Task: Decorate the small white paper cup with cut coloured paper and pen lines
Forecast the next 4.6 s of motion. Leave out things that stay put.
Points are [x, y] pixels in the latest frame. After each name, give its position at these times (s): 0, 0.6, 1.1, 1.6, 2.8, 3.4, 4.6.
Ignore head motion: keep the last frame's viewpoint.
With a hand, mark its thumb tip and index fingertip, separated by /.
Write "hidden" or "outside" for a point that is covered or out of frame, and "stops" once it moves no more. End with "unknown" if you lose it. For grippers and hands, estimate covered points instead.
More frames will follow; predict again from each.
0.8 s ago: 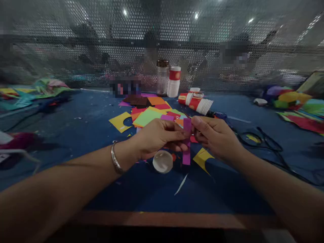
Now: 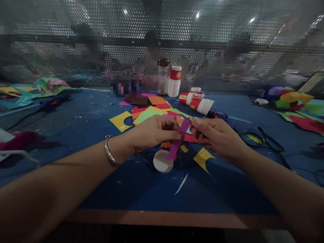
purple paper strip: [179, 140] [173, 138] [172, 140] [171, 136] [170, 126] [176, 125] [171, 133]
left hand: [185, 137]/[182, 139] [184, 136]/[174, 136] [184, 137]/[175, 135] [182, 135]/[174, 133] [174, 132]/[168, 138] [178, 129]/[172, 134] [181, 121]/[171, 123]
right hand: [191, 119]/[195, 139] [191, 119]/[196, 140] [190, 118]/[195, 139] [190, 118]/[198, 140] [186, 126]/[200, 143] [190, 117]/[200, 136] [191, 116]/[195, 133]

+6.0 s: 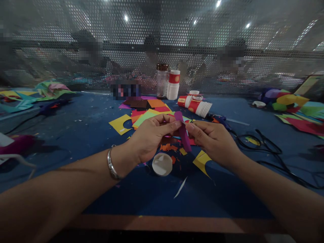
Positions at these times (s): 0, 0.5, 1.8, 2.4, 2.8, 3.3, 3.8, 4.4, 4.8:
purple paper strip: [183, 132] [185, 132] [181, 123] [181, 122] [181, 122] [181, 122] [183, 122] [177, 135] [176, 140]
small red-handled scissors: [187, 123] [189, 122] hidden hidden hidden hidden [197, 119] [198, 122] [198, 124]
left hand: [189, 122]/[175, 126] [191, 122]/[173, 126] [179, 124]/[177, 125] [179, 124]/[176, 124] [181, 122]/[173, 118] [181, 121]/[173, 117] [181, 123]/[174, 122] [185, 129]/[180, 127] [190, 130]/[182, 128]
right hand: [185, 124]/[198, 141] [186, 123]/[197, 142] [186, 124]/[196, 143] [187, 123]/[197, 142] [186, 123]/[198, 142] [185, 125]/[199, 144] [186, 123]/[195, 131] [182, 130]/[186, 130] [183, 133]/[185, 132]

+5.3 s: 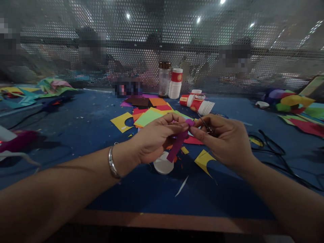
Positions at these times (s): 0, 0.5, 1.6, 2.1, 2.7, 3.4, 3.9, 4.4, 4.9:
purple paper strip: [179, 141] [180, 143] [185, 120] [171, 130] [181, 136] [176, 134] [186, 139] [199, 187] [205, 189]
small red-handled scissors: [205, 124] [203, 124] [205, 117] [201, 124] [203, 118] [203, 118] [197, 133] [195, 140] [203, 148]
left hand: [189, 126]/[184, 125] [189, 126]/[186, 129] [182, 118]/[183, 119] [177, 121]/[177, 125] [189, 133]/[187, 132] [185, 126]/[175, 125] [193, 137]/[176, 125] [195, 178]/[198, 174] [194, 187]/[203, 178]
right hand: [190, 129]/[198, 136] [192, 131]/[199, 138] [192, 124]/[195, 126] [184, 126]/[189, 130] [189, 124]/[192, 126] [189, 122]/[194, 124] [189, 138]/[193, 137] [200, 137]/[202, 138] [217, 141]/[209, 137]

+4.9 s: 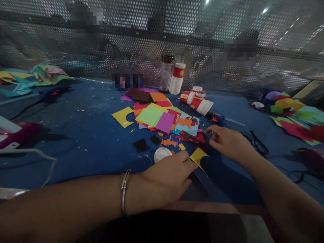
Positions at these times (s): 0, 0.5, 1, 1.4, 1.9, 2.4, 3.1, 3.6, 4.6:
purple paper strip: [197, 181] [202, 182] [202, 182] [193, 170] [193, 169] [194, 169] [193, 168] stops
ballpoint pen: hidden [222, 177] [239, 182] [234, 183] [225, 178] [222, 176] [220, 176] [221, 176] [221, 173]
left hand: [188, 178]/[196, 171] [195, 158]/[199, 158] [195, 163]/[197, 157] [203, 223]/[207, 193] [205, 211]/[212, 200] [207, 213]/[209, 205] [209, 209]/[211, 196] [208, 212]/[210, 199] [210, 207]/[208, 194]
right hand: [211, 139]/[205, 134] [216, 176]/[204, 176] [220, 170]/[214, 169] [218, 173]/[211, 170] [208, 170]/[201, 169] [204, 170]/[199, 167] [204, 168]/[199, 169] [205, 169]/[199, 170] [204, 164]/[199, 168]

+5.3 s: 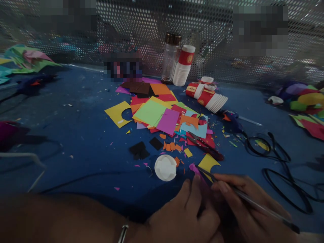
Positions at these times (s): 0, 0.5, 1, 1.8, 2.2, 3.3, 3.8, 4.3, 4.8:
left hand: [224, 230]/[216, 198] [218, 232]/[217, 203] [221, 226]/[213, 199] [222, 228]/[217, 197] [223, 229]/[219, 197] [214, 223]/[218, 194] [214, 225]/[215, 194] [212, 223]/[216, 192] [212, 226]/[214, 195]
right hand: [220, 190]/[213, 186] [219, 185]/[211, 182] [221, 185]/[213, 183] [221, 184]/[211, 182] [222, 186]/[210, 185] [220, 184]/[209, 185] [221, 186]/[210, 185] [218, 188]/[209, 186] [217, 187]/[207, 185]

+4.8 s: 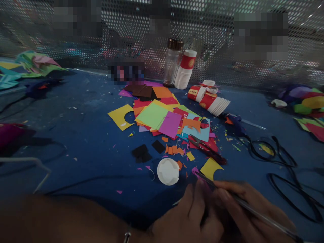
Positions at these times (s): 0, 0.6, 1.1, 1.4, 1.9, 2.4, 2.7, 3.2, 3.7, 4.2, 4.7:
left hand: [216, 233]/[217, 201] [214, 227]/[216, 201] [220, 231]/[219, 200] [220, 229]/[222, 200] [214, 232]/[216, 202] [224, 232]/[220, 199] [226, 235]/[217, 202] [220, 233]/[217, 200] stops

